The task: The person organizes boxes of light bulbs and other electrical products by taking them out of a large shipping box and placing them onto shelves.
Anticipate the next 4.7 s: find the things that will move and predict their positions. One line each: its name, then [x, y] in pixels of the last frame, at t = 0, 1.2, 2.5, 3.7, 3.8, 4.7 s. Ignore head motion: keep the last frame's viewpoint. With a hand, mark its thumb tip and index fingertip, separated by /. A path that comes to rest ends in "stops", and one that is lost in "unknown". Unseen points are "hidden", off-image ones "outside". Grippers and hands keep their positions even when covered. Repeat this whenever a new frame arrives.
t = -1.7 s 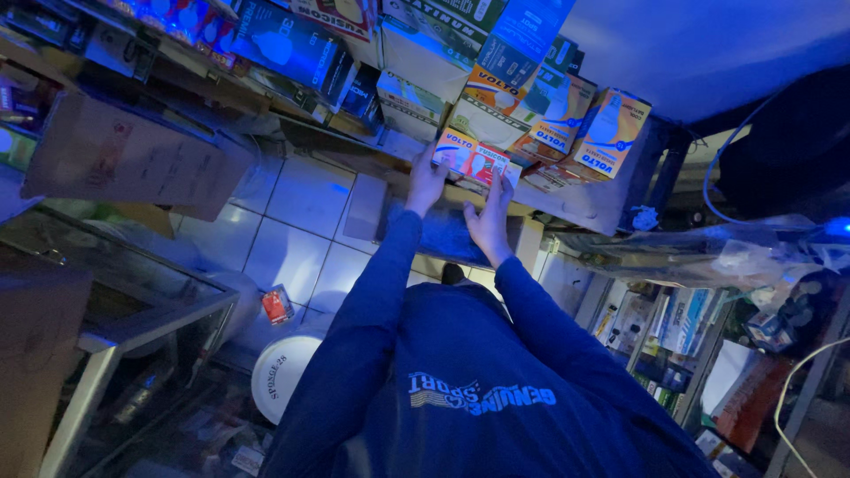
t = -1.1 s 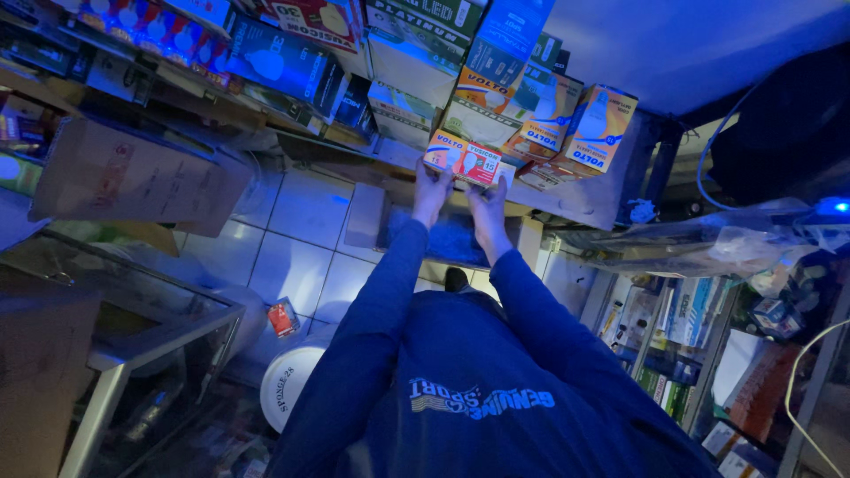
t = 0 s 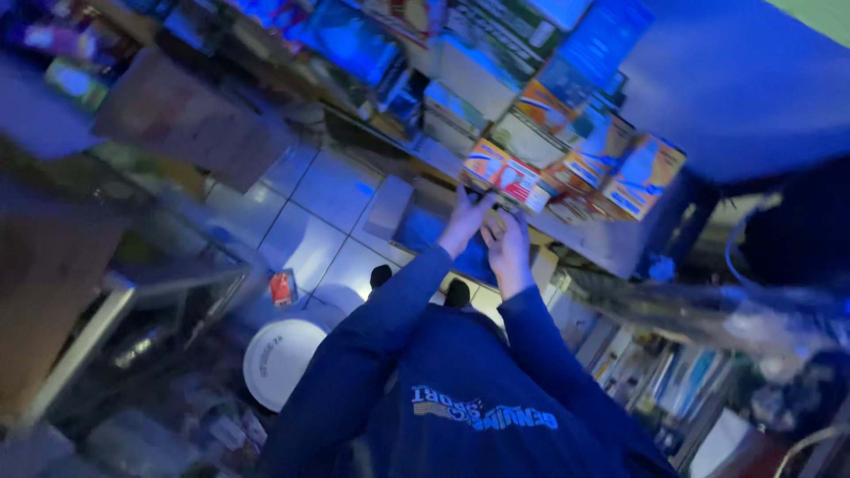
left hand: [493, 193]/[476, 178] [68, 178]/[40, 135] [23, 50]/outside [30, 60]/outside [27, 58]/outside [25, 63]/[9, 53]
right hand: [504, 215]/[510, 209] [83, 159]/[70, 134] outside [58, 48]/[26, 49] [63, 49]/[23, 46] [58, 46]/[34, 35]

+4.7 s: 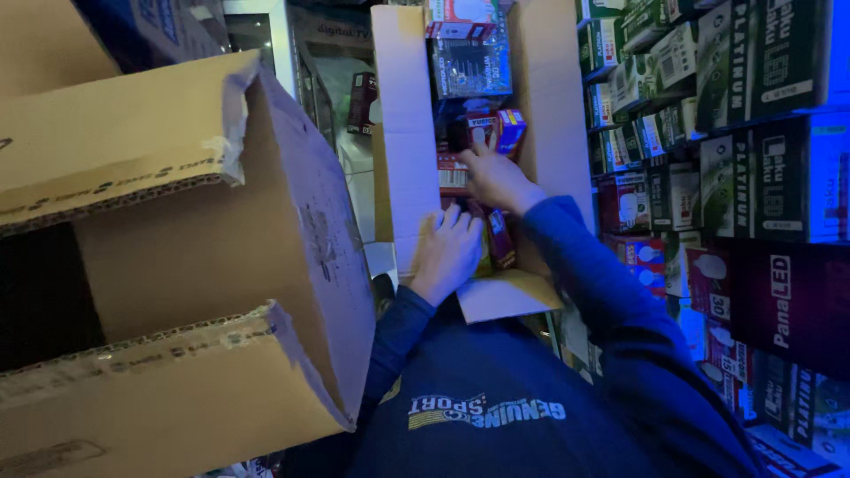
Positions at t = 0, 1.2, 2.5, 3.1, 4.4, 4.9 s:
red and white Yusicom 20W bulb box: [452, 173] [438, 150] [432, 151] [447, 158] [484, 227] [496, 269]
red and white Yusicom 15W bulb box: [478, 130] hidden hidden hidden [571, 297] [590, 385]
left hand: [475, 241]/[473, 227] [473, 210]/[403, 183] [466, 206]/[407, 178] [468, 211]/[406, 182] [484, 294]/[431, 241] [480, 348]/[455, 303]
right hand: [471, 183]/[463, 160] [505, 99]/[520, 73] [481, 143]/[491, 123] [483, 139]/[497, 118] [580, 272]/[601, 245] [612, 338]/[625, 320]

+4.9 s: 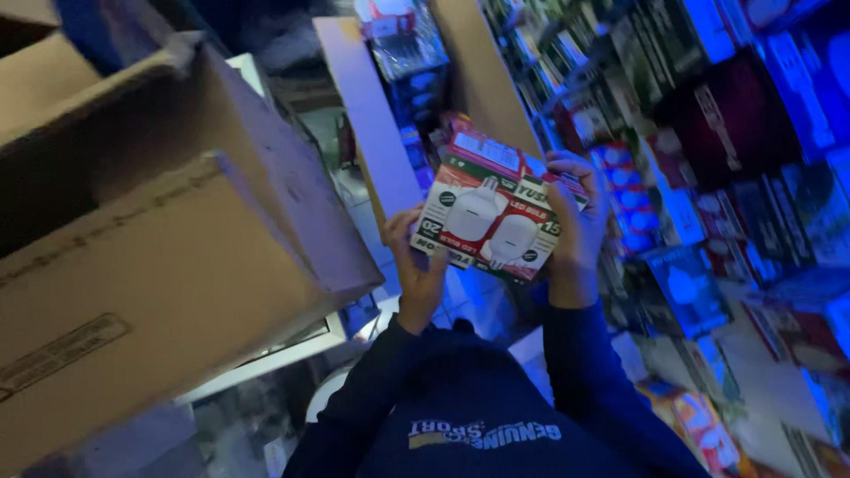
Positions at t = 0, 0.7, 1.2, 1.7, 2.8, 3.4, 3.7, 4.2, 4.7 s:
red and white Yusicom 20W bulb box: [466, 202] [501, 294] [531, 343] [594, 409] outside outside outside outside outside
red and white Yusicom 15W bulb box: [534, 223] [563, 347] [566, 436] outside outside outside outside outside outside
left hand: [448, 245]/[415, 212] [480, 341]/[446, 290] [484, 372]/[498, 340] [555, 426]/[551, 382] outside outside outside outside outside
right hand: [550, 187]/[555, 167] [599, 328]/[604, 311] [600, 443]/[616, 417] outside outside outside outside outside outside

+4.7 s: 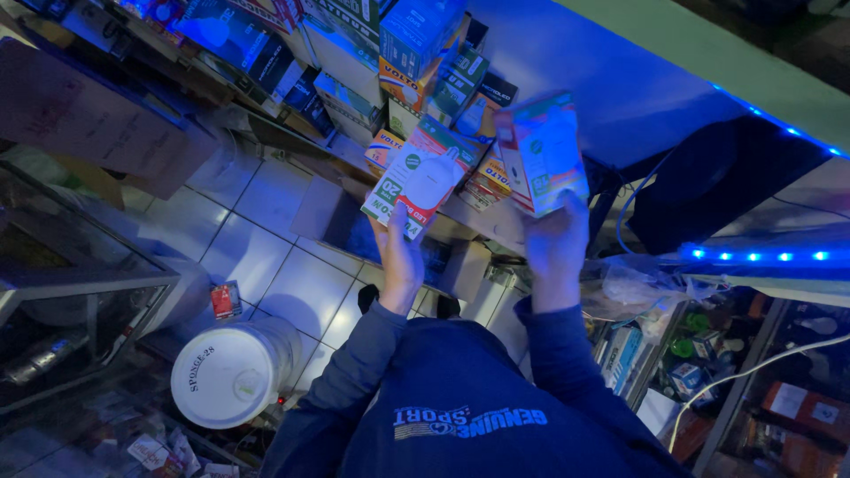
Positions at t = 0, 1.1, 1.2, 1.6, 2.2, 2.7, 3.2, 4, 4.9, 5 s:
red and white Yusicom 20W bulb box: [420, 177] [448, 168] [448, 167] [453, 161] [452, 151] [463, 128] [474, 124] [487, 112] [484, 122] [484, 122]
red and white Yusicom 15W bulb box: [542, 154] [536, 143] [533, 142] [529, 141] [524, 141] [524, 142] stops
left hand: [397, 209]/[375, 189] [430, 202]/[401, 192] [432, 201]/[401, 191] [438, 197]/[406, 185] [442, 185]/[402, 172] [451, 165]/[404, 156] [461, 151]/[427, 146] [469, 158]/[420, 146] [476, 175]/[441, 154] [473, 185]/[438, 159]
right hand: [571, 197]/[566, 169] [532, 190]/[536, 189] [529, 188]/[535, 188] [528, 186]/[531, 190] [526, 193]/[528, 190] [532, 196]/[558, 181] [510, 187]/[543, 159] [517, 186]/[542, 162] [511, 196]/[550, 169] [505, 202]/[534, 179]

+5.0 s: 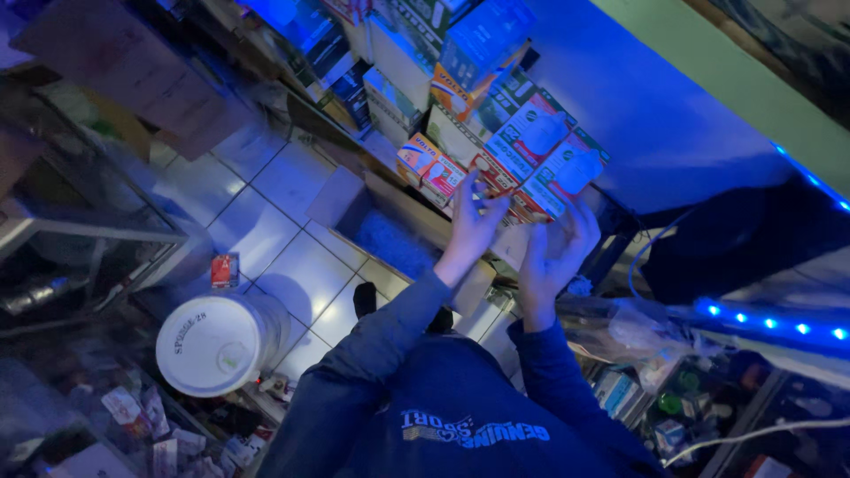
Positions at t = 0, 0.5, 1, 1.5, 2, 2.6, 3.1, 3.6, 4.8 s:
left hand: [503, 202]/[474, 171] [395, 222]/[391, 196] [206, 192]/[204, 171] [85, 114]/[77, 98] outside outside outside outside outside
right hand: [536, 225]/[569, 208] [396, 226]/[397, 211] [208, 198]/[206, 185] [94, 100]/[91, 93] outside outside outside outside outside

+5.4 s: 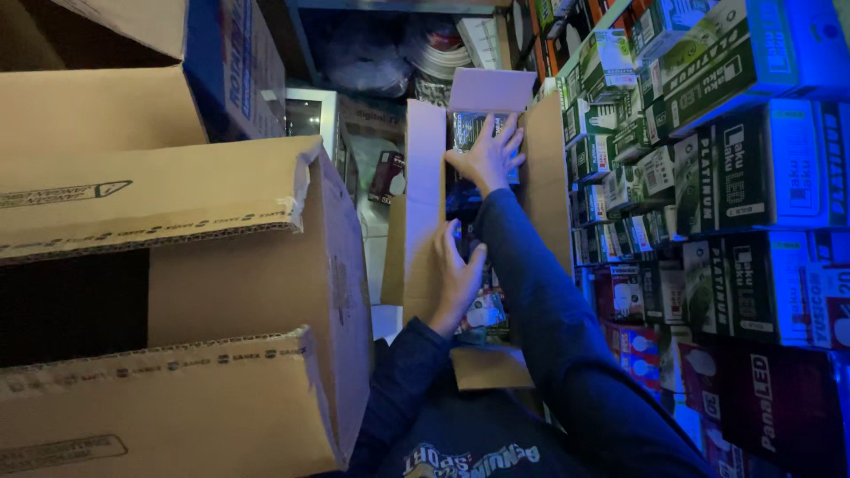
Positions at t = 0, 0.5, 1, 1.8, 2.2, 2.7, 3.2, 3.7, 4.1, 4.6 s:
shrink-wrapped pack of dark green Microled bulb boxes: [481, 149] [491, 173] [512, 182] [547, 290] [583, 359] outside outside outside outside outside
left hand: [480, 247]/[453, 221] [476, 236]/[452, 217] [467, 232]/[454, 220] [454, 250]/[497, 235] [477, 286]/[521, 286] [466, 394]/[512, 387] outside outside outside outside
right hand: [445, 156]/[494, 112] [459, 185]/[501, 139] [493, 192]/[541, 138] [486, 389]/[597, 417] [491, 459]/outside outside outside outside outside outside

